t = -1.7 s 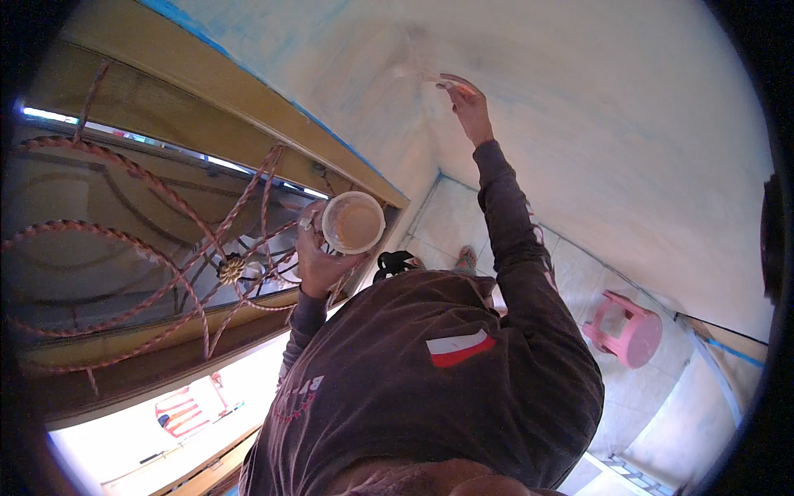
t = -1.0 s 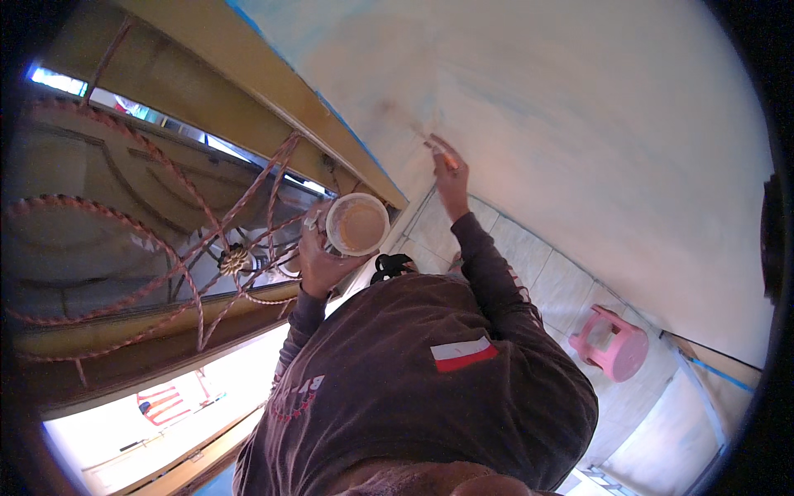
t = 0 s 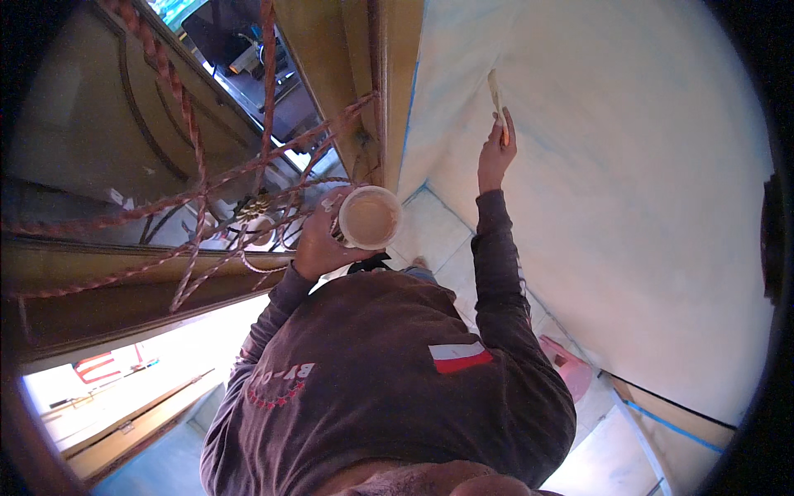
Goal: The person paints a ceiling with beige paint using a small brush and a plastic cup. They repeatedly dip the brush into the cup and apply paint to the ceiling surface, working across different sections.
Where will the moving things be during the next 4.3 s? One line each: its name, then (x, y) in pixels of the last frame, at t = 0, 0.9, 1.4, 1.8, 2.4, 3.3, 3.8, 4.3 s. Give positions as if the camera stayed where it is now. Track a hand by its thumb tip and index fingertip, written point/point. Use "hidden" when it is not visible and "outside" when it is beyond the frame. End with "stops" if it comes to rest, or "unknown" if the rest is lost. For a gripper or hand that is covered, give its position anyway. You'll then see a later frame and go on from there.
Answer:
plastic paint cup: (370, 218) (382, 242) (386, 250) (376, 253) (351, 269) (335, 274) (327, 274) (325, 270)
small paintbrush with orange-tipped handle: (499, 107) (458, 117) (505, 111) (448, 128) (466, 112) (505, 112) (483, 90) (439, 144)
left hand: (381, 249)/(357, 192) (402, 267)/(353, 222) (404, 272)/(360, 230) (395, 277)/(354, 238) (369, 293)/(325, 250) (355, 296)/(306, 254) (347, 296)/(306, 259) (344, 293)/(300, 253)
right hand: (498, 122)/(502, 110) (477, 124)/(470, 115) (508, 120)/(508, 110) (445, 140)/(450, 125) (485, 121)/(478, 110) (509, 117)/(509, 108) (476, 98)/(487, 88) (441, 162)/(447, 146)

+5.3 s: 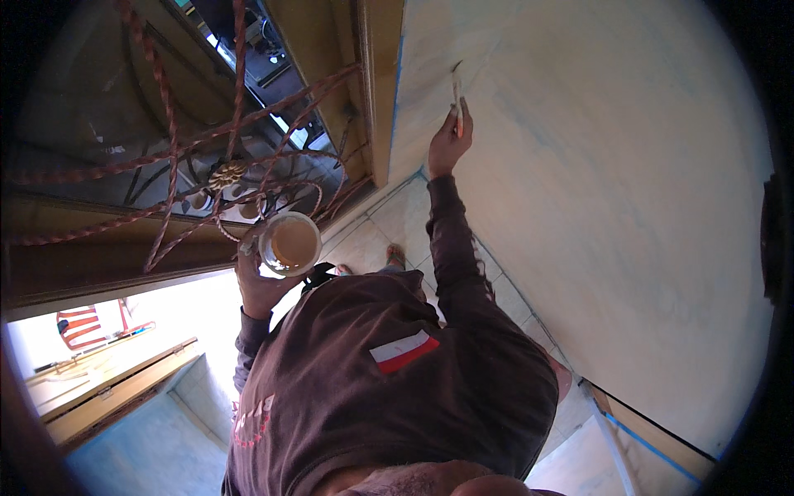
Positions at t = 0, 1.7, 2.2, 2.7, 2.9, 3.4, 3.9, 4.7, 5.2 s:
plastic paint cup: (289, 244) (298, 234) (290, 236) (294, 235) (294, 234) (295, 232) (304, 224) (299, 227) (298, 226)
small paintbrush with orange-tipped handle: (458, 98) (471, 98) (445, 100) (486, 75) (505, 69) (495, 70) (434, 110) (469, 124) (412, 142)
left hand: (308, 267)/(265, 226) (316, 261)/(281, 217) (308, 260)/(275, 220) (311, 255)/(274, 217) (310, 255)/(275, 217) (314, 257)/(282, 215) (322, 251)/(288, 207) (314, 249)/(281, 207) (315, 251)/(279, 207)
right hand: (456, 109)/(466, 98) (464, 111)/(474, 100) (447, 108)/(456, 95) (488, 83)/(494, 73) (501, 79)/(507, 71) (495, 82)/(499, 72) (437, 124)/(443, 109) (463, 133)/(470, 125) (412, 151)/(417, 138)

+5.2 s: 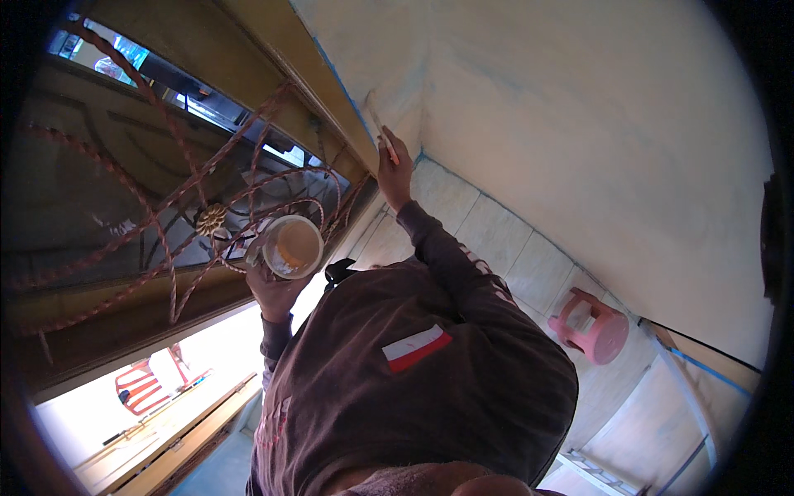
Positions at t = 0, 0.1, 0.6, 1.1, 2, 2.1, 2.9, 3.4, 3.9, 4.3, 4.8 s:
plastic paint cup: (292, 247) (297, 244) (304, 245) (307, 247) (317, 234) (317, 235) (287, 265) (288, 265) (301, 249) (298, 252) (306, 252)
small paintbrush with orange-tipped handle: (382, 133) (389, 132) (402, 98) (439, 83) (406, 142) (419, 129) (431, 93) (398, 119) (397, 149) (411, 110) (429, 90)
left hand: (315, 265)/(268, 236) (318, 262)/(272, 231) (326, 266)/(281, 232) (331, 266)/(287, 234) (341, 258)/(295, 219) (340, 259)/(295, 220) (313, 282)/(265, 256) (312, 281)/(267, 256) (321, 268)/(283, 239) (323, 272)/(277, 243) (327, 268)/(284, 247)
right hand: (384, 142)/(386, 127) (396, 146)/(395, 134) (420, 102)/(413, 95) (441, 91)/(440, 82) (415, 151)/(412, 143) (425, 135)/(423, 127) (432, 108)/(436, 94) (399, 138)/(401, 118) (405, 165)/(402, 151) (422, 118)/(417, 109) (438, 101)/(436, 92)

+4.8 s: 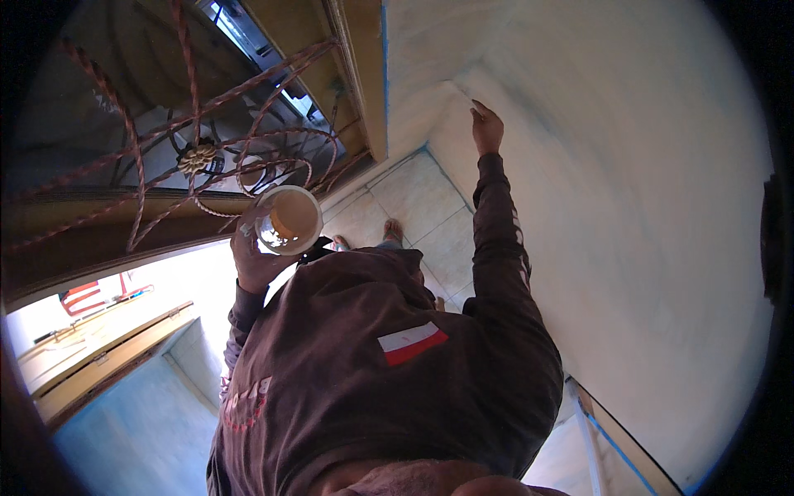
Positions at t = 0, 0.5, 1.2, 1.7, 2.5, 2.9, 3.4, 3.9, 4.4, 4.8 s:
plastic paint cup: (288, 221) (304, 225) (275, 233) (289, 228) (306, 225) (310, 227) (338, 217) (405, 207) (448, 195) (452, 182)
small paintbrush with orange-tipped handle: (466, 97) (439, 107) (432, 169) (439, 279) (441, 265) (435, 284) (436, 291) (444, 298) (466, 284) (467, 279)
left hand: (304, 243)/(267, 209) (317, 249)/(281, 216) (290, 251)/(260, 223) (301, 254)/(273, 209) (316, 251)/(294, 207) (318, 250)/(302, 207) (343, 243)/(335, 198) (399, 231)/(407, 187) (442, 222)/(449, 173) (443, 208)/(460, 160)
right hand: (472, 111)/(472, 101) (433, 121)/(441, 110) (430, 181)/(431, 176) (437, 281)/(436, 282) (438, 271)/(438, 270) (433, 286)/(434, 287) (433, 296)/(434, 296) (443, 300)/(442, 300) (463, 286)/(464, 286) (465, 283)/(464, 286)

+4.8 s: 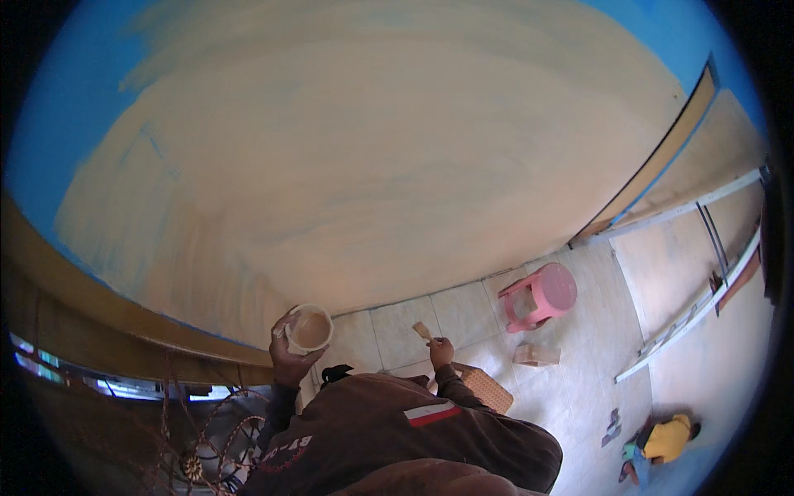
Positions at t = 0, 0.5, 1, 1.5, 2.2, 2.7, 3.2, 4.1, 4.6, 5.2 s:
plastic paint cup: (308, 330) (322, 322) (334, 318) (340, 322) (345, 325) (342, 328) (344, 310) (346, 314) (335, 307) (311, 294)
small paintbrush with orange-tipped handle: (428, 336) (433, 317) (444, 313) (447, 310) (449, 309) (444, 304) (412, 286) (346, 300) (365, 274) (360, 268)
left hand: (326, 346)/(292, 316) (337, 340)/(306, 304) (348, 338)/(320, 298) (351, 342)/(327, 303) (357, 344)/(331, 306) (356, 347)/(327, 309) (360, 331)/(320, 286) (364, 337)/(316, 285) (358, 327)/(303, 281) (336, 312)/(278, 269)
right hand: (430, 340)/(433, 341) (445, 318)/(440, 317) (462, 313)/(452, 314) (468, 313)/(458, 312) (471, 311)/(461, 311) (470, 306)/(459, 305) (438, 264)/(425, 271) (344, 301)/(345, 294) (374, 247)/(371, 255) (383, 241)/(376, 253)

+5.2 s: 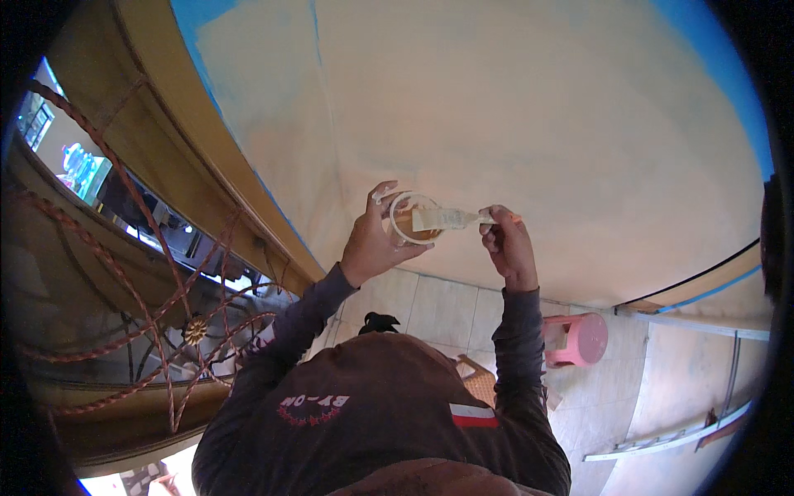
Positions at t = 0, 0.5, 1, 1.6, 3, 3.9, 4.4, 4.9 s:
plastic paint cup: (414, 219) (409, 196) (408, 178) (413, 176) (364, 112) (347, 34) (358, 34) (382, 40)
small paintbrush with orange-tipped handle: (464, 219) (462, 190) (462, 167) (472, 165) (422, 85) outside outside outside
left hand: (428, 247)/(395, 182) (423, 223)/(385, 154) (425, 200)/(384, 132) (428, 195)/(394, 127) (391, 121)/(327, 76) (373, 18)/outside (382, 22)/outside (407, 30)/outside
right hand: (497, 205)/(485, 213) (510, 177)/(483, 187) (497, 155)/(477, 162) (510, 156)/(490, 159) (464, 78)/(449, 81) outside outside outside

